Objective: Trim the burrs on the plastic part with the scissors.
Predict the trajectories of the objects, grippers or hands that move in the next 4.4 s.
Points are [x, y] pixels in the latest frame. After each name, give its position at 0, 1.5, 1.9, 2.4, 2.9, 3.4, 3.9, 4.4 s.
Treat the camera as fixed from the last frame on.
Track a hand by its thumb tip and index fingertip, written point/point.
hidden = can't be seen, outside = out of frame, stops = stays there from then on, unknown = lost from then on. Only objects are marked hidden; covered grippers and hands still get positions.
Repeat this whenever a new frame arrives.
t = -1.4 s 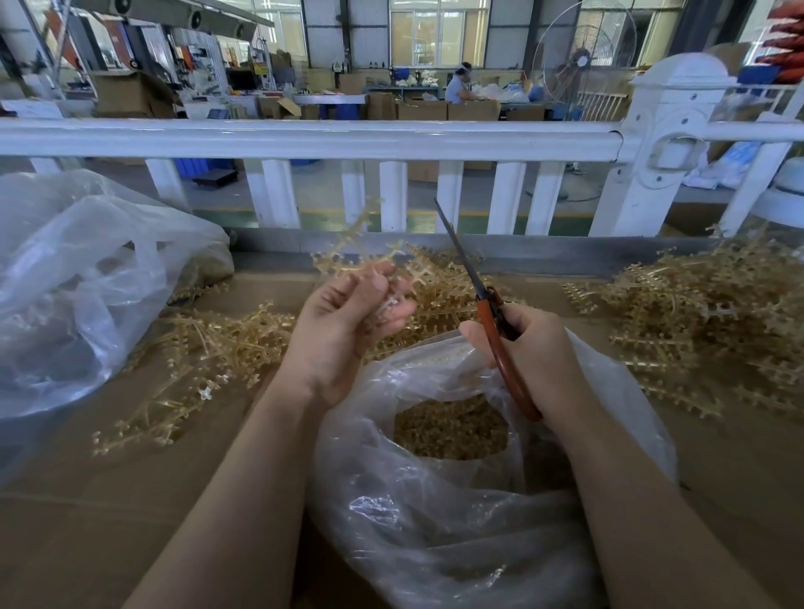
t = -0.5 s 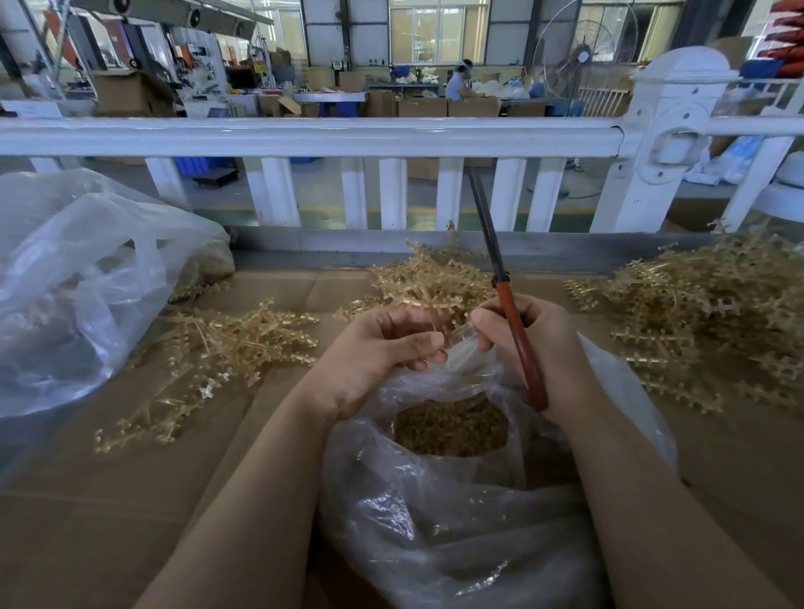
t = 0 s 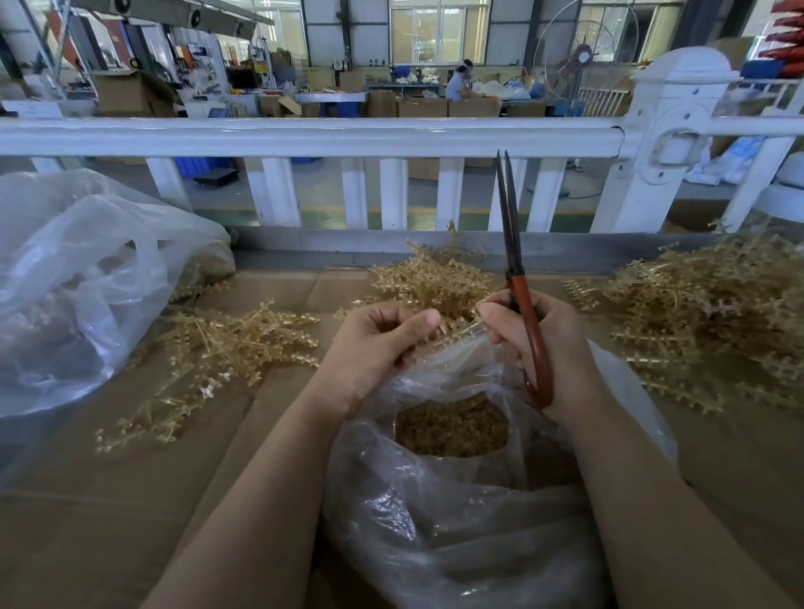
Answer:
red-handled scissors: [518, 279] [473, 308] [492, 297] [488, 295] [474, 305] [464, 319] stops
gold plastic sprig: [433, 334] [368, 245] [421, 310] [418, 316] [401, 309] [380, 295] stops
left hand: [440, 317]/[422, 345] [374, 259]/[382, 268] [437, 309]/[432, 329] [453, 332]/[450, 334] [434, 312]/[435, 317] [412, 303]/[403, 329] [414, 296]/[406, 321] [411, 294]/[406, 317]
right hand: [478, 307]/[480, 311] [451, 331]/[456, 332] [468, 319]/[472, 333] [461, 323]/[459, 336] [447, 329]/[459, 314] [442, 349]/[465, 328] [442, 348]/[472, 339] [447, 348]/[473, 336]

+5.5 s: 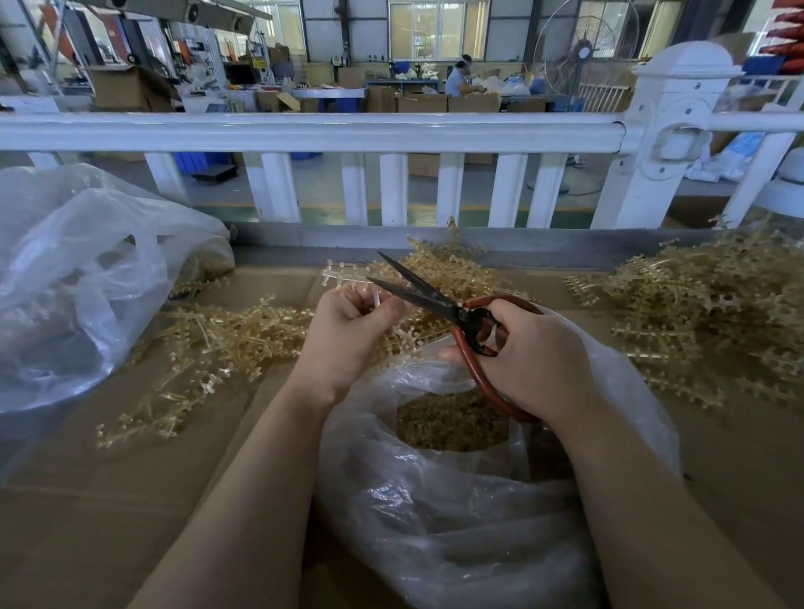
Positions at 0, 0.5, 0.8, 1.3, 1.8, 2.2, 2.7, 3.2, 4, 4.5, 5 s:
gold plastic sprig: [374, 288] [375, 289] [374, 291] [382, 305] [383, 307] [385, 302] [386, 300] [391, 299] [404, 306] [404, 303] [410, 309]
left hand: [412, 296]/[402, 318] [408, 309]/[397, 321] [407, 305]/[400, 316] [417, 322]/[419, 326] [419, 328]/[428, 323] [398, 306]/[403, 311] [399, 310]/[401, 312] [404, 310]/[407, 308] [422, 319]/[420, 319] [408, 302]/[406, 312] [422, 312]/[429, 314]
right hand: [444, 338]/[468, 327] [439, 344]/[474, 334] [437, 348]/[475, 340] [437, 349]/[469, 340] [435, 353]/[477, 350] [435, 351]/[469, 340] [434, 351]/[469, 343] [435, 341]/[471, 341] [437, 346]/[466, 333] [437, 343]/[464, 334] [445, 340]/[468, 328]

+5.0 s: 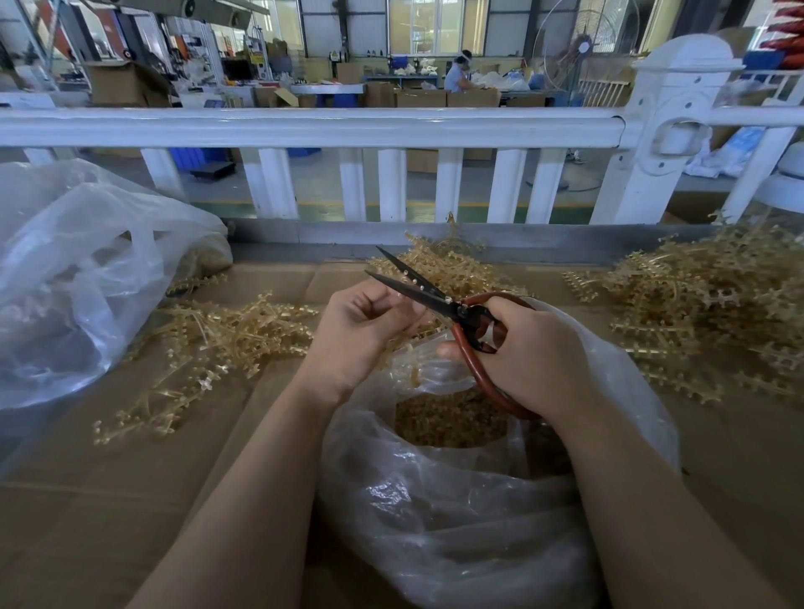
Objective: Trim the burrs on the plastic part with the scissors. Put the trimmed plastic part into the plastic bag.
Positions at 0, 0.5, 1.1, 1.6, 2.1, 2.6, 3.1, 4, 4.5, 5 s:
red-handled scissors: [459, 313] [460, 312] [460, 313] [460, 313] [460, 312] [461, 310] [459, 309] [511, 273] [514, 270] [489, 283]
gold plastic sprig: [410, 304] [408, 300] [407, 303] [408, 305] [408, 309] [411, 308] [407, 309] [446, 302] [447, 302] [440, 285]
left hand: [422, 308]/[429, 309] [409, 295]/[416, 288] [413, 295]/[420, 292] [417, 302]/[422, 297] [405, 301]/[423, 290] [409, 300]/[426, 297] [402, 295]/[416, 300] [423, 293]/[388, 271] [446, 332]/[435, 328] [442, 311]/[427, 307]
right hand: [445, 335]/[468, 323] [437, 337]/[471, 331] [439, 339]/[469, 334] [442, 334]/[472, 327] [439, 338]/[468, 328] [439, 335]/[464, 325] [439, 333]/[466, 330] [472, 298]/[478, 304] [473, 295]/[481, 301] [451, 315]/[460, 318]

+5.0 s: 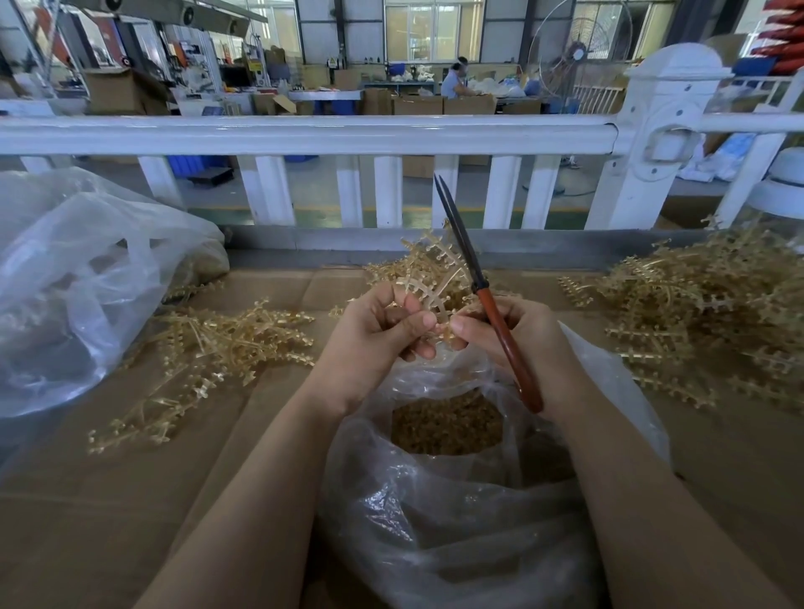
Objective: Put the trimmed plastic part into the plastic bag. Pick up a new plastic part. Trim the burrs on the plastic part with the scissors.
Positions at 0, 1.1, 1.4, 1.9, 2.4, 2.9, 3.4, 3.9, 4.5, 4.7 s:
red-handled scissors: [482, 290] [481, 287] [478, 288] [459, 310] [453, 317] stops
gold plastic sprig: [433, 293] [426, 296] [415, 295] [366, 276] [368, 267] [367, 264] [369, 266] [376, 265] [381, 261] [382, 261]
left hand: [436, 318]/[421, 315] [454, 345]/[459, 334] [446, 333]/[448, 330] [398, 296]/[404, 299] [398, 300]/[399, 296] [398, 298]/[401, 295] [399, 301]/[406, 296] [406, 295]/[407, 292] stops
right hand: [445, 322]/[454, 325] [443, 319]/[445, 318] [443, 311]/[455, 328] [432, 338]/[461, 325] [429, 341]/[460, 327] [439, 327]/[463, 328] [438, 331]/[464, 334] [445, 330]/[465, 335] [429, 340]/[461, 334] [429, 343]/[464, 344]

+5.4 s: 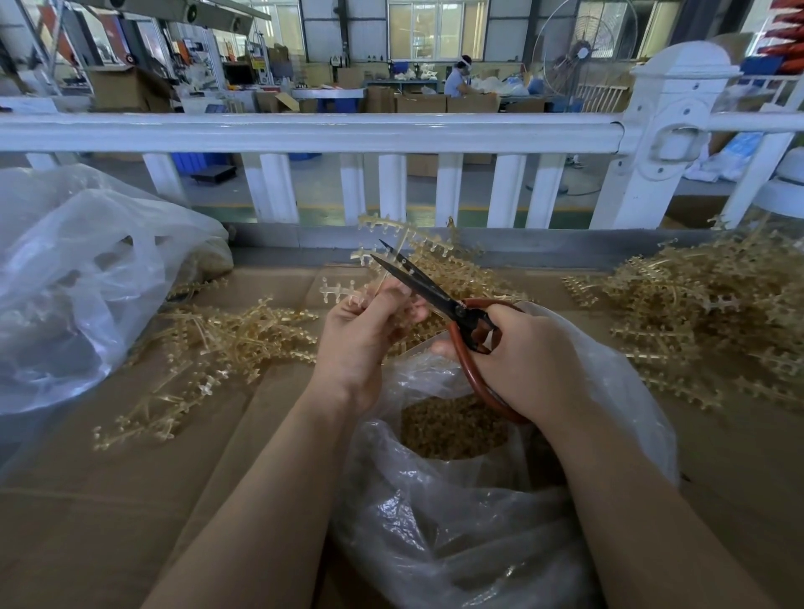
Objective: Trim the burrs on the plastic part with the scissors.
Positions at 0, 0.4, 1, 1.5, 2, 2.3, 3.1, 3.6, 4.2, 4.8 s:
gold plastic sprig: [388, 260] [390, 261] [390, 289] [405, 303] [403, 303] [392, 287] [386, 282] [383, 281] [388, 284] [392, 293]
left hand: [409, 290]/[420, 289] [416, 291]/[422, 289] [423, 303]/[424, 310] [448, 330]/[451, 327] [446, 319]/[440, 322] [417, 295]/[418, 305] [408, 296]/[411, 291] [399, 290]/[399, 293] [397, 292]/[393, 295] [403, 301]/[402, 303]
right hand: [433, 335]/[469, 334] [434, 338]/[467, 333] [439, 333]/[465, 344] [444, 331]/[453, 331] [443, 334]/[453, 337] [436, 338]/[470, 324] [434, 341]/[473, 333] [437, 338]/[471, 333] [439, 331]/[470, 328] [439, 334]/[471, 325]

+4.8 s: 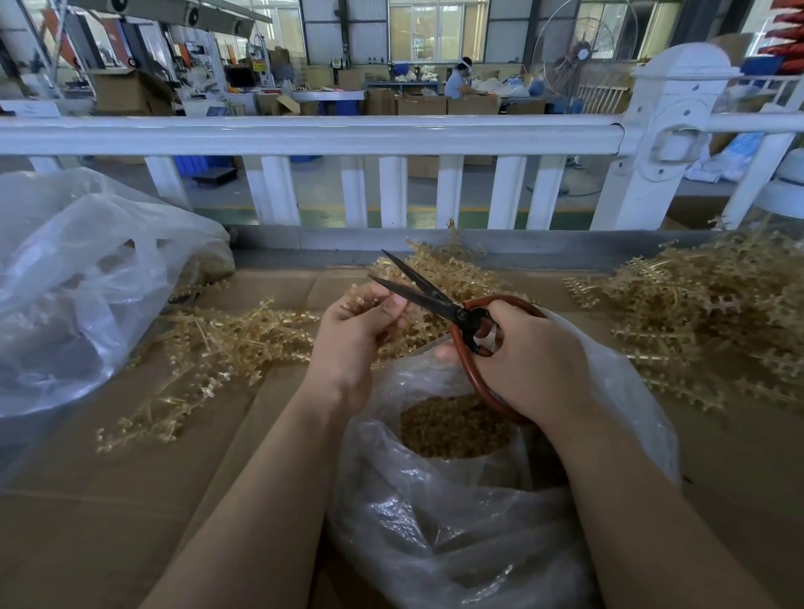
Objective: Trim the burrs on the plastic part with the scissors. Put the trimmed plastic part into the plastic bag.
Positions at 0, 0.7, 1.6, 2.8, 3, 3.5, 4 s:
red-handled scissors: [461, 316] [457, 317] [459, 315] [458, 316] [459, 315] [461, 308] [486, 288]
gold plastic sprig: [392, 295] [395, 304] [398, 308] [399, 311] [400, 310] [413, 305] [429, 308]
left hand: [403, 303]/[402, 305] [410, 307]/[405, 308] [407, 298]/[411, 303] [412, 303]/[416, 307] [412, 301]/[412, 313] [417, 301]/[421, 304] [462, 348]/[459, 337]
right hand: [439, 336]/[471, 327] [433, 339]/[472, 334] [447, 329]/[472, 332] [438, 335]/[471, 336] [438, 337]/[467, 336] [435, 334]/[451, 339] [458, 314]/[466, 321]

